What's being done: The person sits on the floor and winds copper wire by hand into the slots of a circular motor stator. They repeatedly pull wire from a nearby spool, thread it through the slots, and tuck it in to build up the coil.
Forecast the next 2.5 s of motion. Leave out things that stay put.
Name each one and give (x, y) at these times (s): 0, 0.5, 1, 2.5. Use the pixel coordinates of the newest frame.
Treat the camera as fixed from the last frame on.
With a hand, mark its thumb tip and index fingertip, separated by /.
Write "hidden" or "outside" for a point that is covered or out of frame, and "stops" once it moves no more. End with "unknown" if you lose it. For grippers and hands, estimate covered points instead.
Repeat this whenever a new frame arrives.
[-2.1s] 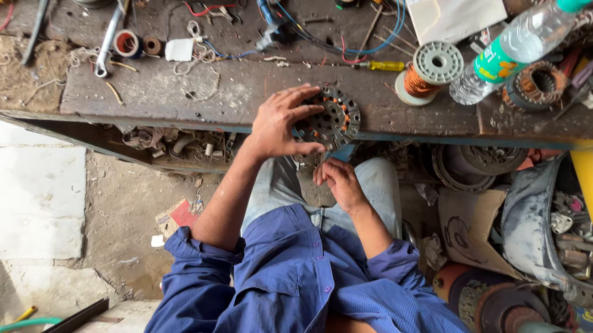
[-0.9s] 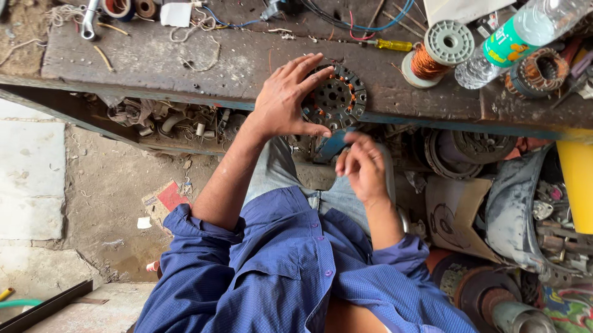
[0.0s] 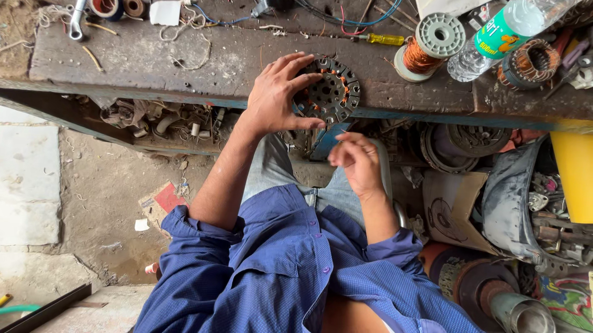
thin copper wire strand: hidden (332, 129) (334, 130) (313, 137)
left hand: (324, 128)/(320, 74) (328, 132)/(323, 61) (328, 133)/(323, 64) (325, 117)/(322, 73)
right hand: (346, 143)/(339, 134) (346, 131)/(335, 131) (346, 145)/(338, 142) (292, 157)/(297, 161)

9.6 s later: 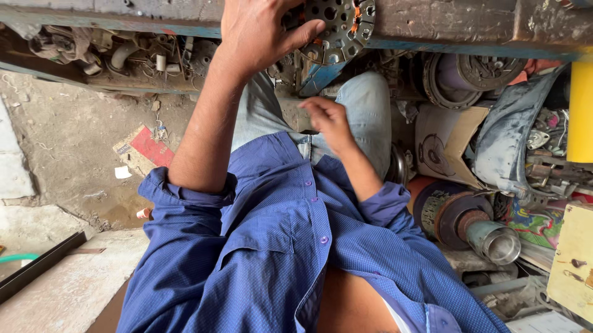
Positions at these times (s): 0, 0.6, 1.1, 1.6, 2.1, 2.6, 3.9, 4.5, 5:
thin copper wire strand: hidden (319, 68) (341, 71) (316, 82) (311, 79) (296, 91) (306, 73) (326, 76) (314, 81)
left hand: (317, 24)/(310, 3) (323, 102)/(323, 68) (301, 60)/(312, 42) (309, 60)/(314, 37) (300, 85)/(305, 75) (273, 47)/(273, 48) (313, 124)/(316, 115) (343, 143)/(345, 134) (335, 96)/(328, 86)
right hand: (311, 108)/(304, 108) (327, 102)/(321, 68) (357, 92)/(335, 86) (318, 110)/(304, 102) (293, 124)/(287, 115) (301, 130)/(299, 118) (339, 67)/(319, 69) (348, 51)/(335, 63) (321, 98)/(310, 100)

